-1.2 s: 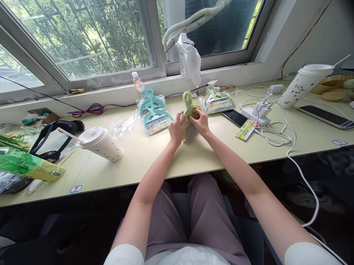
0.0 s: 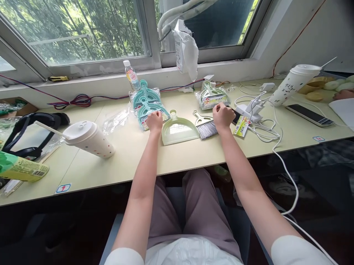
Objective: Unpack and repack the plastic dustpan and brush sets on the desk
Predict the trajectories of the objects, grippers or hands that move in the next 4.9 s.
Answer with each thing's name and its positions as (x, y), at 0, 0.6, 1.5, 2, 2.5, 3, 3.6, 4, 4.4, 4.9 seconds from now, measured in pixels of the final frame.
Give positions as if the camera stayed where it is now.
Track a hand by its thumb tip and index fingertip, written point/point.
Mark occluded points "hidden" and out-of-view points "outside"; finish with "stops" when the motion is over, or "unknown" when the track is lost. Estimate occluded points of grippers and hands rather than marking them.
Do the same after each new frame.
light green dustpan: (179, 130) (179, 130) (181, 130) (195, 133) (194, 135) (195, 136) (194, 121) (188, 118) (177, 108) (176, 110)
green brush with grey bristles: (204, 125) (204, 125) (206, 127) (201, 130) (199, 133) (200, 134) (195, 122) (189, 119) (180, 109) (178, 111)
yellow printed label card: (241, 126) (241, 126) (241, 126) (241, 126) (241, 126) (241, 126) (241, 126) (223, 132) (190, 152) (184, 109)
left hand: (158, 111)/(162, 117) (161, 111)/(164, 119) (171, 118)/(169, 121) (181, 122)/(186, 120) (180, 122)/(185, 120) (181, 124)/(186, 122) (190, 122)/(188, 118) (183, 118)/(180, 114) (174, 113)/(170, 106) (171, 113)/(170, 109)
right hand: (217, 105)/(217, 108) (210, 109)/(211, 115) (202, 117)/(207, 117) (193, 122)/(196, 122) (188, 126)/(191, 125) (190, 128)/(193, 126) (209, 110)/(213, 104) (209, 152)/(212, 139) (198, 171)/(187, 162) (196, 103)/(199, 107)

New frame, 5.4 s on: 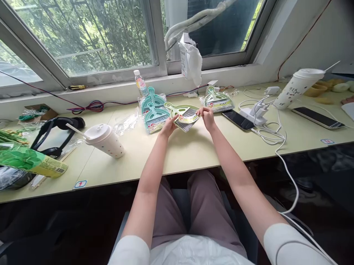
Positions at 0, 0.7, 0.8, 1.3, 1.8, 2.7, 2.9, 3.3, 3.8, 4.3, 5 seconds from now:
light green dustpan: (183, 116) (182, 110) (179, 108) (183, 111) (183, 111) (185, 113) (186, 113) (187, 112) (187, 112) (183, 113) (188, 105)
green brush with grey bristles: (185, 117) (184, 111) (181, 109) (184, 112) (184, 112) (186, 113) (187, 113) (188, 112) (188, 112) (184, 113) (189, 106)
yellow printed label card: (189, 119) (189, 115) (186, 113) (188, 113) (188, 113) (190, 114) (191, 113) (192, 113) (192, 113) (189, 113) (193, 108)
clear plastic bag (green set): (127, 124) (127, 124) (127, 124) (127, 124) (127, 124) (122, 130) (122, 129) (146, 107) (140, 110) (149, 106) (162, 92)
left hand: (179, 114)/(179, 113) (181, 119)/(176, 110) (178, 117)/(172, 108) (183, 120)/(177, 109) (166, 110)/(167, 108) (136, 131)/(137, 126) (133, 127)/(135, 123) (139, 114)/(137, 101) (154, 119)/(149, 113) (153, 117)/(160, 113) (164, 109)/(151, 101)
right hand: (200, 112)/(202, 115) (207, 106)/(204, 102) (189, 112)/(189, 110) (189, 115)/(191, 113) (189, 116)/(191, 112) (191, 117)/(192, 113) (192, 117)/(193, 113) (193, 116)/(195, 111) (193, 116)/(195, 112) (189, 117)/(191, 112) (192, 110)/(196, 107)

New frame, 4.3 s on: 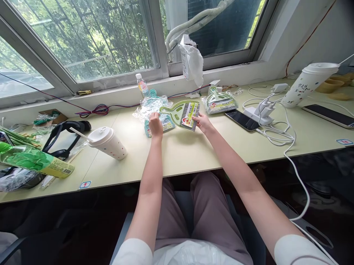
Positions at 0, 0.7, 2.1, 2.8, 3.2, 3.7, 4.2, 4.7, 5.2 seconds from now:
light green dustpan: (184, 115) (189, 106) (186, 106) (189, 105) (188, 105) stops
green brush with grey bristles: (185, 115) (190, 108) (187, 107) (191, 106) (189, 107) stops
yellow printed label card: (190, 115) (193, 109) (192, 110) (195, 109) (193, 110) (192, 110) stops
clear plastic bag (green set): (149, 108) (162, 95) (188, 102) (191, 104) (190, 104) stops
left hand: (154, 120)/(161, 115) (165, 111)/(152, 104) (179, 112)/(181, 109) (191, 117)/(187, 110) (185, 112)/(182, 109) (187, 117)/(179, 107) (188, 116)/(178, 106) (187, 117)/(180, 109) (180, 113)/(181, 111)
right hand: (191, 118)/(192, 114) (193, 111)/(196, 108) (191, 113)/(195, 111) (194, 112)/(197, 110) (192, 112)/(196, 111) (191, 115)/(195, 113) (191, 115)/(195, 112) (194, 114)/(197, 111) (192, 111)/(197, 109)

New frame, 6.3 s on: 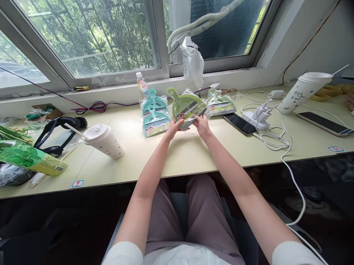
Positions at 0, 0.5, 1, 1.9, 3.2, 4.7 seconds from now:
light green dustpan: (187, 108) (173, 110) (177, 116) (186, 107) (128, 119) (128, 118)
green brush with grey bristles: (188, 110) (175, 111) (178, 116) (185, 109) (129, 119) (130, 118)
yellow printed label card: (191, 113) (178, 115) (180, 120) (186, 115) hidden (134, 119)
clear plastic bag (green set): (189, 107) (176, 111) (179, 116) (186, 108) (128, 119) (131, 118)
teal dustpan: (156, 123) (156, 123) (156, 123) (156, 123) (156, 123) (184, 107)
teal brush with blue bristles: (157, 124) (157, 124) (157, 124) (157, 124) (157, 124) (186, 107)
yellow printed label card: (157, 130) (157, 130) (157, 130) (157, 130) (157, 130) (186, 116)
clear plastic bag (teal set): (157, 124) (157, 124) (157, 124) (157, 124) (157, 124) (184, 109)
left hand: (185, 120)/(180, 114) (171, 119)/(166, 114) (173, 124)/(174, 122) (178, 118)/(176, 116) (133, 120)/(130, 124) unknown
right hand: (193, 115)/(197, 111) (200, 114)/(200, 111) (194, 113)/(194, 114) (197, 115)/(198, 112) (205, 115)/(200, 114) (188, 118)/(187, 115)

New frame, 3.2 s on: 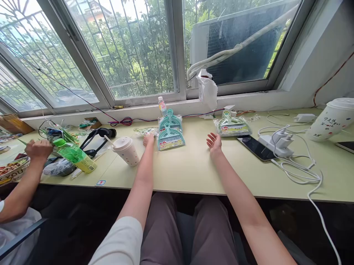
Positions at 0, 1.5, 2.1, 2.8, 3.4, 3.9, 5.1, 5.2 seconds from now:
teal dustpan: (170, 138) (191, 128) (189, 129) (191, 134) (200, 131) (193, 135) (194, 144) (191, 143)
teal brush with blue bristles: (170, 138) (192, 129) (189, 131) (191, 135) (201, 132) (194, 136) (200, 137) (203, 140)
yellow printed label card: (171, 144) (194, 136) (195, 136) (198, 138) (208, 136) (201, 137) (272, 159) (272, 159)
clear plastic bag (teal set): (170, 138) (191, 130) (188, 131) (185, 133) (170, 124) (147, 135) stops
right hand: (216, 135)/(210, 133) (198, 137)/(197, 134) (199, 134)/(201, 136) (200, 133)/(205, 132) (212, 133)/(215, 132) (206, 134)/(208, 133) (199, 132)/(200, 136) unknown

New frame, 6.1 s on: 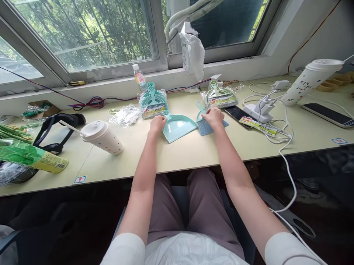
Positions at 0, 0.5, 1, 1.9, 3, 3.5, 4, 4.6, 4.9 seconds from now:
teal dustpan: (178, 127) (193, 129) (192, 129) (193, 122) (179, 115) (180, 113) (181, 110) stops
teal brush with blue bristles: (205, 122) (196, 128) (196, 128) (194, 124) (181, 116) (182, 113) stops
yellow printed label card: (258, 126) (258, 126) (258, 126) (258, 126) (220, 102) (189, 114) stops
left hand: (166, 119)/(167, 123) (176, 123)/(178, 118) (176, 119)/(181, 119) (190, 115)/(185, 110) (177, 116)/(171, 110) unknown
right hand: (204, 114)/(207, 113) (190, 122)/(192, 122) (185, 123)/(188, 122) (189, 114)/(190, 113) (218, 109)/(212, 104) (180, 128)/(168, 125) (189, 113)/(191, 107) (190, 112)/(192, 111) (189, 112)/(190, 110)

